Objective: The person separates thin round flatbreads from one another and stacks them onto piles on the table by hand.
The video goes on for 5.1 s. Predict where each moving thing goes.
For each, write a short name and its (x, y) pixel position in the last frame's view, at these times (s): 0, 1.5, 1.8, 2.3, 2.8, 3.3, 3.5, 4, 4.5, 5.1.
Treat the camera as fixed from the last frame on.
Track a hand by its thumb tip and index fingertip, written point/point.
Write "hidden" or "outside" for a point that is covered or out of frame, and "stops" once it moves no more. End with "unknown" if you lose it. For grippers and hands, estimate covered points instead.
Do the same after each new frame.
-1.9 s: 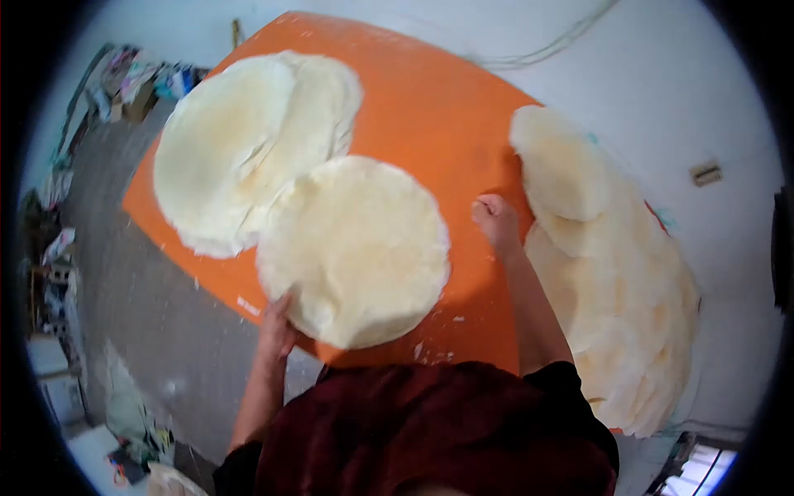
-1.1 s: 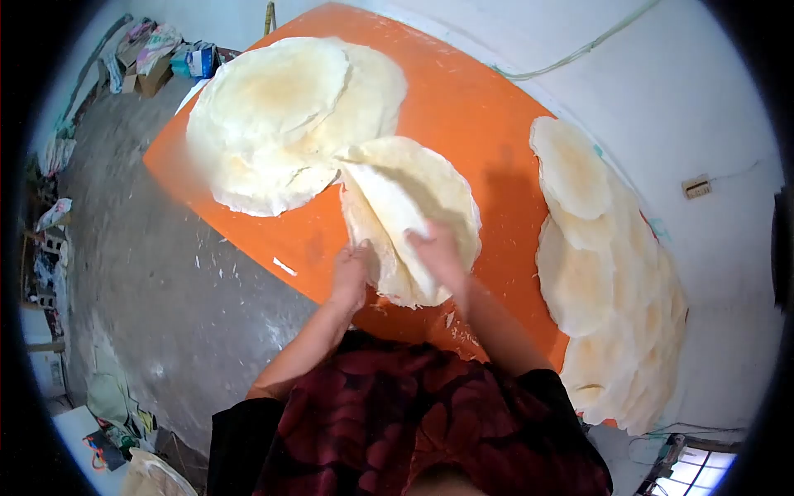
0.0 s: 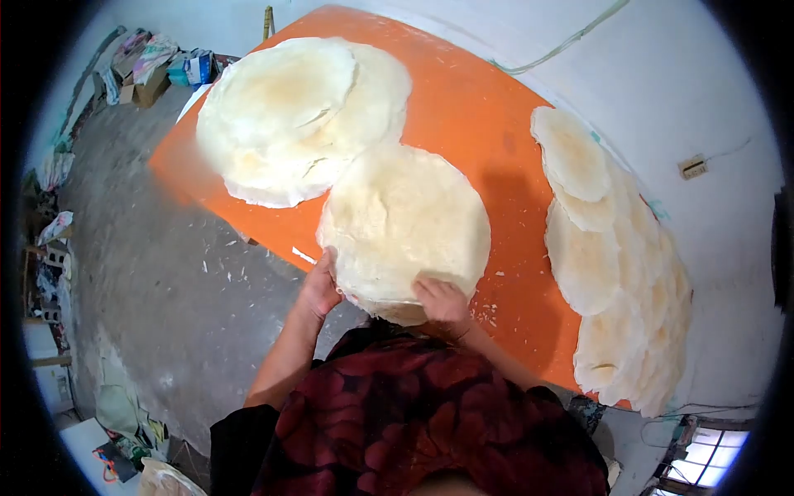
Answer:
thin round flatbread: (407, 226) (561, 105) (553, 139) stops
left hand: (328, 247)/(353, 247) (402, 251)/(383, 223) (404, 250)/(384, 222) (395, 253)/(380, 225) unknown
right hand: (429, 294)/(423, 280) (593, 146)/(588, 147) (541, 180)/(539, 181) (435, 245)/(442, 227) (415, 256)/(426, 239) stops

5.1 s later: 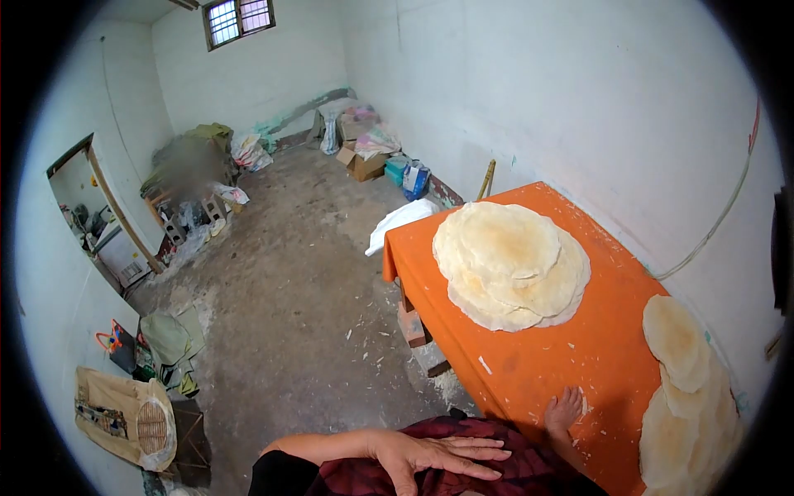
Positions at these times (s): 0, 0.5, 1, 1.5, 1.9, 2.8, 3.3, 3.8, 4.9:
right hand: (556, 399)/(570, 389) (556, 398)/(570, 389) (556, 398)/(570, 389) (556, 397)/(570, 389) (557, 397)/(569, 386) (558, 394)/(570, 384) (552, 387)/(566, 382) (542, 387)/(557, 386) (510, 335)/(506, 335)

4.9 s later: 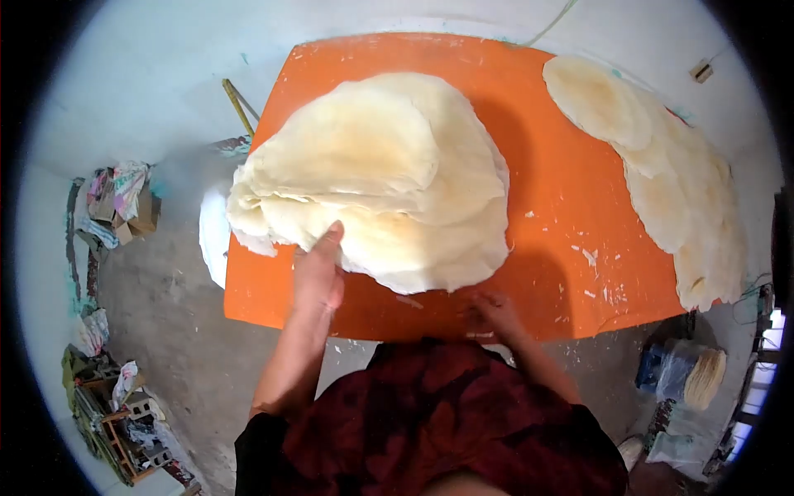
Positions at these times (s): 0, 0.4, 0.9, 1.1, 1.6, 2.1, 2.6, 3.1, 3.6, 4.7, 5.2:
large stack of flatbreads: (378, 184) (399, 213) (497, 187) (601, 168) (411, 201) stops
small bunch of thin flatbreads: hidden hidden hidden hidden (432, 197) (440, 214) (501, 216) (519, 188) (484, 150) (456, 163) (452, 164)
left hand: (333, 223)/(332, 217) (422, 287)/(407, 274) (482, 215)/(467, 172) (559, 166)/(529, 120) (295, 315)/(333, 309) (344, 304)/(362, 301) (394, 258)/(399, 262) (419, 288)/(428, 254) (381, 284)/(382, 275) (397, 211)/(394, 212) (392, 193)/(392, 200)
right hand: (475, 295)/(468, 294) (482, 301)/(487, 297) (514, 225)/(516, 214) (528, 106)/(530, 83) (453, 240)/(469, 206) (446, 308)/(438, 282) (465, 261)/(465, 258) (514, 199)/(513, 199) (483, 212)/(473, 197) (421, 213)/(417, 197) (425, 222)/(423, 195)

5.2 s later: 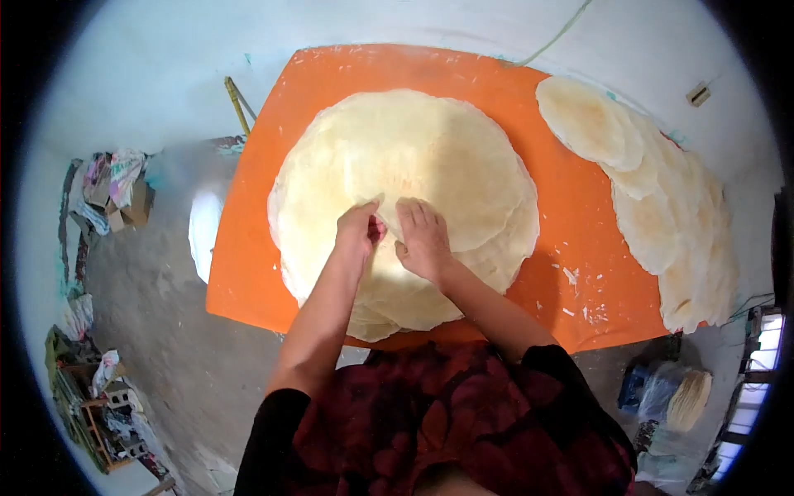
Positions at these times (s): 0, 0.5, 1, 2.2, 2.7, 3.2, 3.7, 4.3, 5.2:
small bunch of thin flatbreads: (434, 176) (435, 93) (360, 213) (340, 103) (427, 223) (439, 226) (461, 93) (401, 154) (365, 128)
left hand: (375, 201)/(374, 208) (324, 286)/(326, 285) (308, 289)/(307, 292) (338, 279)/(347, 277) (379, 281)/(381, 277) (372, 259)/(403, 259) (381, 254)/(400, 251) (355, 221)/(362, 223) (350, 265)/(352, 268)
right hand: (404, 231)/(404, 205) (472, 119)/(472, 119) (378, 273)/(371, 268) (414, 103)/(405, 91) (457, 280)/(447, 266) (447, 295)/(445, 275) (522, 104)/(519, 96) (400, 199)/(393, 194) (418, 128)/(420, 126)

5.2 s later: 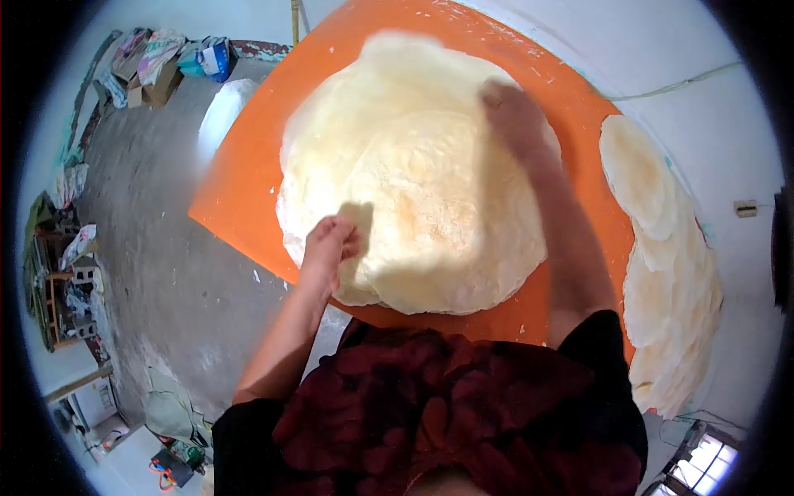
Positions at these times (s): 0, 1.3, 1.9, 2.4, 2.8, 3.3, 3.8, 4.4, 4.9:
small bunch of thin flatbreads: (428, 81) (438, 170) (393, 141) (363, 143) (361, 143) (354, 140) (362, 113) (479, 123) (480, 143)
left hand: (353, 220)/(354, 224) (362, 256)/(379, 250) (308, 231)/(309, 229) (312, 206)/(307, 213) (313, 199)/(316, 193) (311, 193)/(314, 190) (411, 228)/(409, 201) (404, 195)/(411, 192) (419, 192)/(419, 189)
right hand: (485, 105)/(488, 104) (471, 247)/(483, 238) (399, 181)/(395, 182) (361, 198)/(358, 197) (346, 205)/(347, 198) (341, 203)/(350, 193) (386, 100)/(395, 91) (479, 180)/(474, 176) (484, 208)/(481, 203)

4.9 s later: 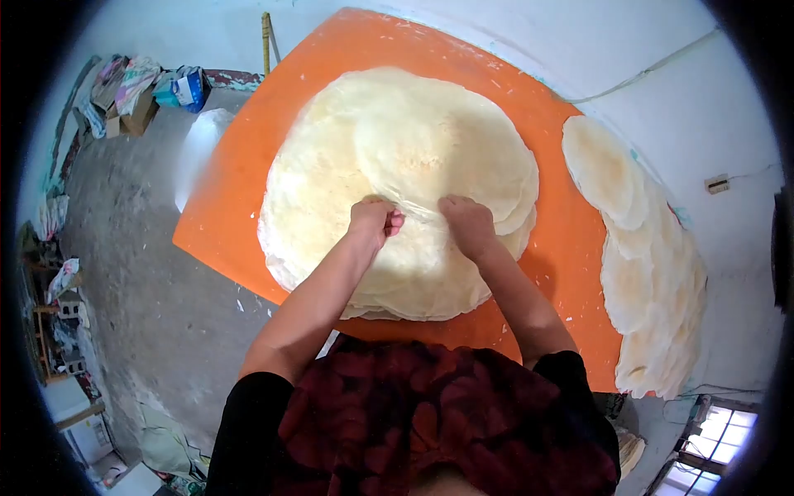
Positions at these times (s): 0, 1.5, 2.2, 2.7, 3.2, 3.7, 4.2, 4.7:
small bunch of thin flatbreads: (444, 155) (396, 124) (409, 220) (407, 230) (411, 235) (412, 237) (412, 244) (409, 231)
left hand: (391, 207)/(391, 204) (268, 204)/(325, 188) (346, 224)/(354, 224) (330, 224)/(350, 221) (319, 219)/(344, 215) (303, 224)/(341, 219) (297, 222)/(338, 215) (286, 231)/(337, 225)
right hand: (453, 215)/(450, 211) (532, 164)/(521, 159) (473, 281)/(489, 262) (427, 301)/(427, 277) (425, 311)/(423, 290) (430, 301)/(428, 279) (409, 327)/(412, 297) (419, 307)/(415, 284)

